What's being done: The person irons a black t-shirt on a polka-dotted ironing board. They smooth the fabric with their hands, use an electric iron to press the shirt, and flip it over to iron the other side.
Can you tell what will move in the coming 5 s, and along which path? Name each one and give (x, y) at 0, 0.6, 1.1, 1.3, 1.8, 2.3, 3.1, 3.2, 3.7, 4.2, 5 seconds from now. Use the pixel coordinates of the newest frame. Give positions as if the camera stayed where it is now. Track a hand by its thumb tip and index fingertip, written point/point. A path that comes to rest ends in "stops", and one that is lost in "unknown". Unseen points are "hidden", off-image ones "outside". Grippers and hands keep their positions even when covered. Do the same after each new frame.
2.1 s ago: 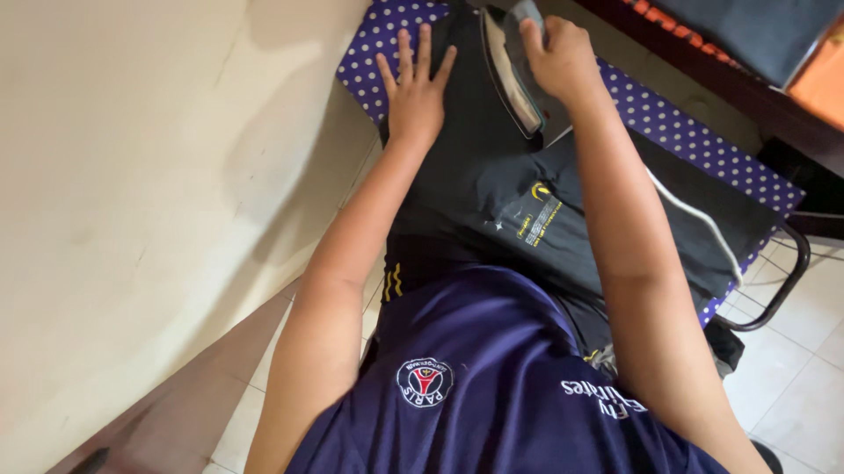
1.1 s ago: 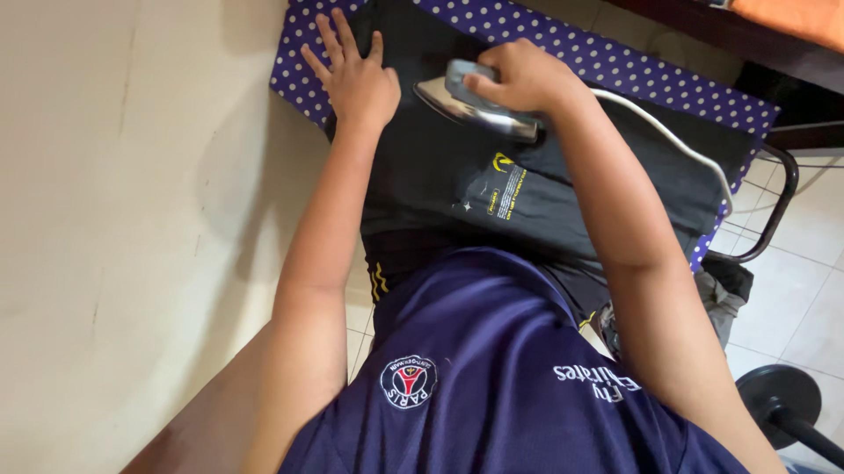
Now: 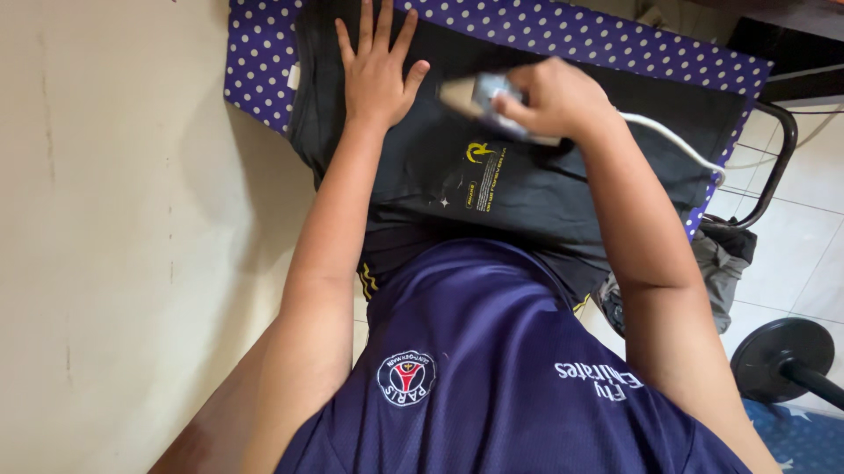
electric iron with light blue handle: (508, 108) (478, 83) (467, 49) (454, 51) (471, 75) (579, 111) (557, 108) (547, 117) (521, 103) (576, 107) (583, 157)
left hand: (431, 58)/(412, 10) (401, 39)/outside (386, 38)/outside (388, 46)/outside (401, 55)/(394, 12) (416, 62)/(398, 14) (466, 92)/(464, 64) (463, 88)/(462, 63) (454, 77)/(453, 37) (488, 103)/(486, 55) (484, 100)/(486, 56)
right hand: (498, 105)/(519, 98) (465, 70)/(487, 64) (455, 8)/(479, 17) (432, 16)/(452, 13) (456, 48)/(474, 47) (582, 90)/(599, 101) (557, 87)/(574, 93) (543, 105)/(562, 106) (509, 91)/(527, 87) (583, 70)/(595, 87) (578, 164)/(597, 158)

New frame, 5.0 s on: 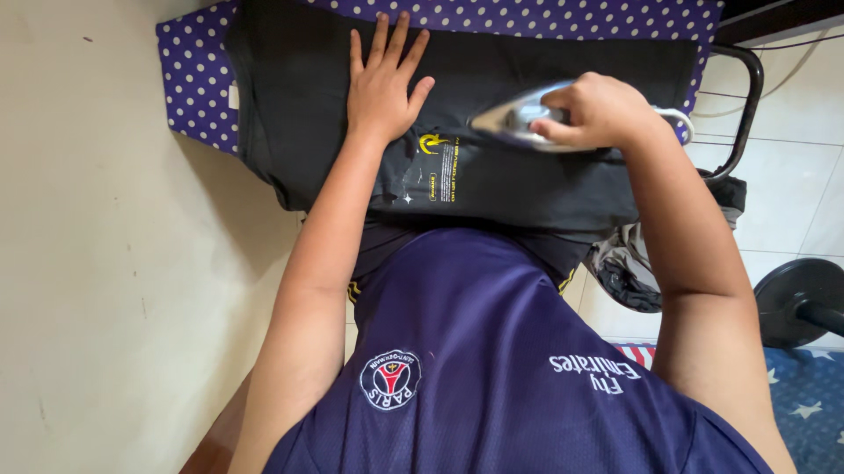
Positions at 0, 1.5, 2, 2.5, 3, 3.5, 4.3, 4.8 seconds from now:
electric iron with light blue handle: (543, 121) (526, 67) (586, 110) (569, 112) (551, 99) (524, 93) (535, 93) (510, 101)
left hand: (431, 78)/(424, 31) (442, 95)/(432, 31) (450, 79)/(432, 38) (461, 83)/(458, 49) (446, 74)/(446, 51) (420, 65)/(424, 44) (419, 68)/(421, 49) (415, 68)/(417, 49)
right hand: (538, 129)/(559, 120) (520, 32)/(544, 47) (587, 98)/(601, 98) (568, 112)/(582, 100) (545, 97)/(563, 87) (521, 90)/(531, 79) (532, 86)/(559, 85) (502, 87)/(528, 92)

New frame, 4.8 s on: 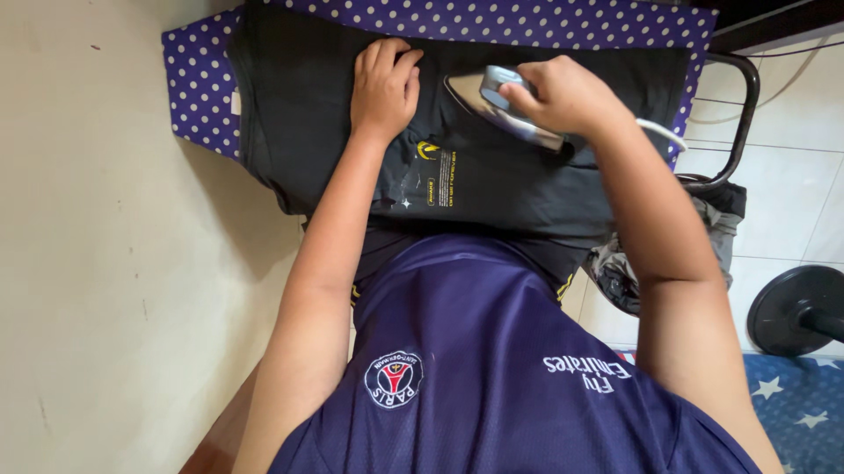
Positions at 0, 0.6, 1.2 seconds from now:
electric iron with light blue handle: (509, 105) (486, 109) (451, 114)
left hand: (415, 71)/(418, 53) (384, 51)/(399, 44) (359, 58)/(397, 42)
right hand: (501, 91)/(527, 96) (477, 113)/(491, 101) (438, 108)/(464, 106)

